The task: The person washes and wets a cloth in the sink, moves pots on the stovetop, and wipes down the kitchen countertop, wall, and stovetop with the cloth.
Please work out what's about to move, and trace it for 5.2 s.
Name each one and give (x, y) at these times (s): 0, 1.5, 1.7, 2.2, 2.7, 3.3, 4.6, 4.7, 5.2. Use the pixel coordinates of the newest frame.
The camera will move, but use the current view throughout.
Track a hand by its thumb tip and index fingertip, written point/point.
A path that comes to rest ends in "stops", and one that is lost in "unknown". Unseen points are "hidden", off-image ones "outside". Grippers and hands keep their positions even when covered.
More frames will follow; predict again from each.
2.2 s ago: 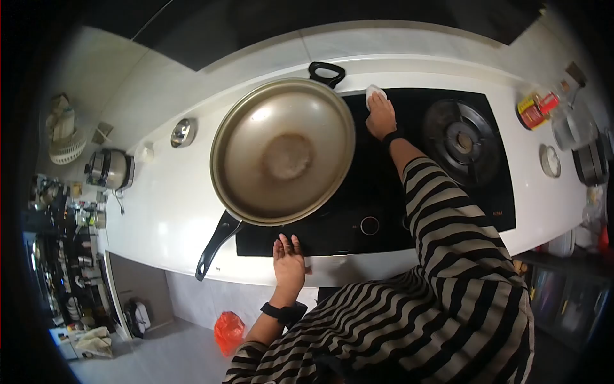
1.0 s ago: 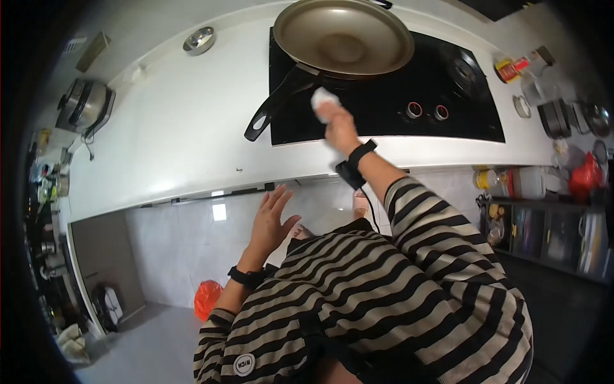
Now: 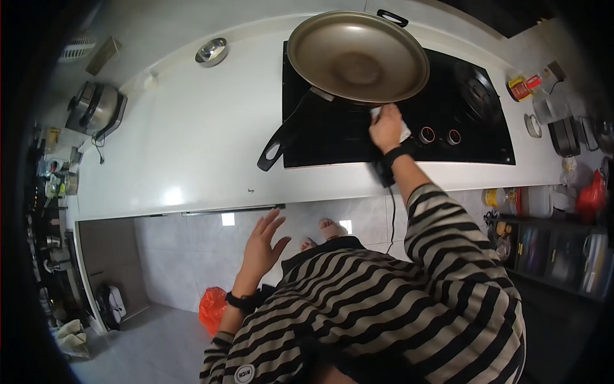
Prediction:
white cloth: (388, 121) (217, 166) (162, 173) (257, 176) (278, 136) (294, 70) (322, 47) (335, 47) (375, 51)
left hand: (288, 239)/(284, 219) (156, 215)/(156, 200) (144, 211)/(144, 198) (150, 205)/(152, 195) (170, 179)/(166, 143) (169, 167)/(166, 133) (167, 163)/(167, 131) stops
right hand: (374, 118)/(377, 105) (217, 186)/(214, 169) (171, 184)/(162, 174) (260, 191)/(259, 174) (265, 149)/(276, 138) (277, 70)/(300, 66) (311, 43)/(331, 47) (323, 43)/(342, 48) (365, 44)/(376, 50)

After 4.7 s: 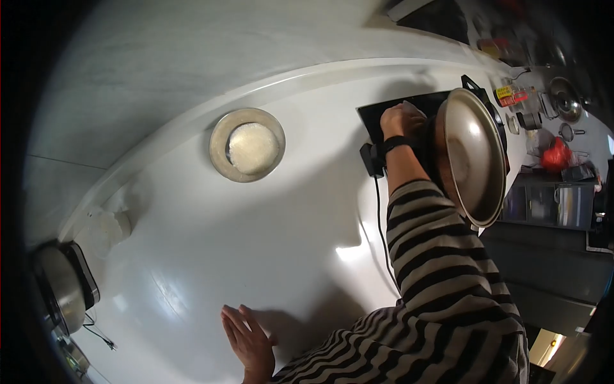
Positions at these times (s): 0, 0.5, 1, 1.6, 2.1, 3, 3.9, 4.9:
white cloth: (413, 114) (424, 100) (396, 78) (317, 200) (364, 142) (171, 167) (339, 92) (305, 316)
small steel bowl with white contents: (247, 145) (247, 145) (247, 145) (247, 145) (247, 141) (210, 305) (212, 324) (171, 221)
left hand: (274, 340)/(241, 308) (272, 335)/(240, 306) (270, 337)/(241, 308) (231, 229)/(210, 210) (236, 170)/(226, 147) (209, 333)/(188, 308) (214, 349)/(189, 324) (164, 247)/(159, 228)
right hand: (396, 106)/(418, 114) (411, 89)/(421, 97) (377, 79)/(380, 82) (333, 209)/(314, 203) (363, 165)/(362, 143) (193, 164)/(171, 164) (328, 108)/(336, 88) (315, 316)/(305, 324)

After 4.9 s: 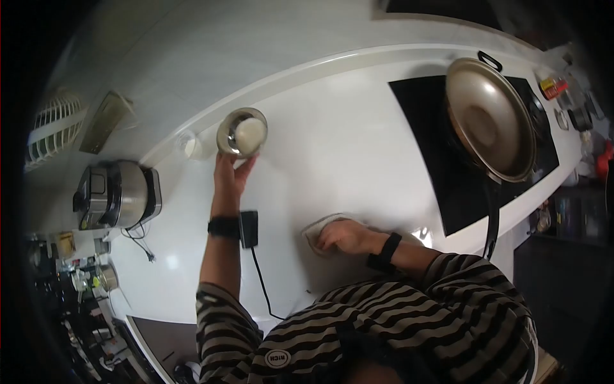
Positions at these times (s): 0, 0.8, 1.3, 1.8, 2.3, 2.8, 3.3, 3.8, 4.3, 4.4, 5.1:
white cloth: (324, 234) (405, 138) (297, 242) (415, 219) (342, 273) (196, 289) (353, 242) (231, 247) (219, 249) (250, 224) (149, 231)
small steel bowl with white contents: (242, 133) (254, 114) stops
left hand: (232, 149)/(232, 142) (246, 126)/(247, 131) (256, 260)/(259, 247) (267, 324)/(272, 313) (247, 344)/(250, 336) (186, 348)/(189, 342) (192, 335)/(197, 330) (195, 322)/(194, 316) (191, 306)/(176, 300) stops
right hand: (333, 237)/(322, 242) (405, 160)/(400, 140) (307, 258)/(292, 252) (423, 226)/(420, 211) (330, 286)/(345, 265) (205, 296)/(197, 283) (357, 247)/(360, 226) (237, 257)/(230, 243) (221, 249)/(210, 230) (248, 225)/(241, 207) (156, 234)/(148, 231)

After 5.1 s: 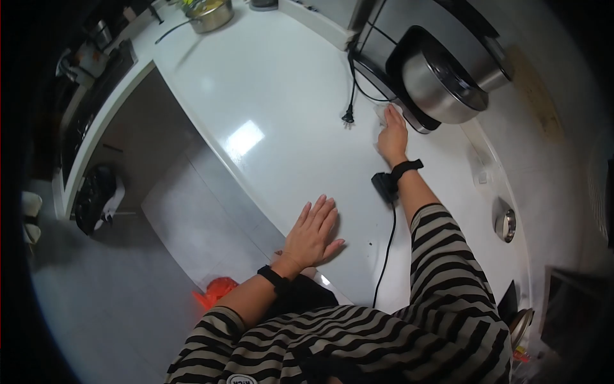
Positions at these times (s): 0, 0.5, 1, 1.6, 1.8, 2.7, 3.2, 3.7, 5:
white cloth: (388, 113) (372, 188) (415, 256) (298, 177) (243, 124) (167, 41) (170, 45) (173, 50) (174, 26)
lidded steel saucepan with yellow food: (211, 13) (211, 13) (211, 13) (211, 13) (211, 13) (211, 13) (211, 13) (211, 13) (110, 57)
left hand: (342, 239)/(334, 208) (340, 238)/(331, 209) (341, 237)/(332, 209) (240, 198)/(237, 165) (171, 166)/(169, 140) (113, 101)/(112, 96) (84, 97)/(89, 93) (135, 38)/(144, 41) (85, 86)/(85, 89)
right hand: (388, 127)/(386, 110) (384, 189)/(368, 188) (421, 263)/(425, 246) (284, 194)/(297, 171) (229, 141)/(244, 121) (158, 52)/(166, 41) (113, 82)/(112, 82) (181, 46)/(186, 39) (172, 36)/(172, 27)

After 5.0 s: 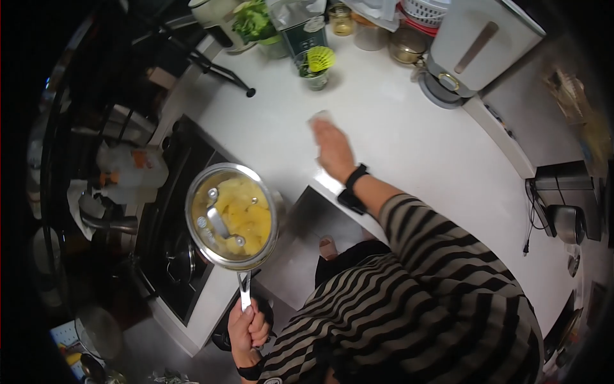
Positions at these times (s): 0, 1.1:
white cloth: (319, 123) (508, 198)
left hand: (246, 305)/(253, 309) (231, 292)/(237, 295)
right hand: (325, 143)/(316, 125) (509, 200)/(517, 190)

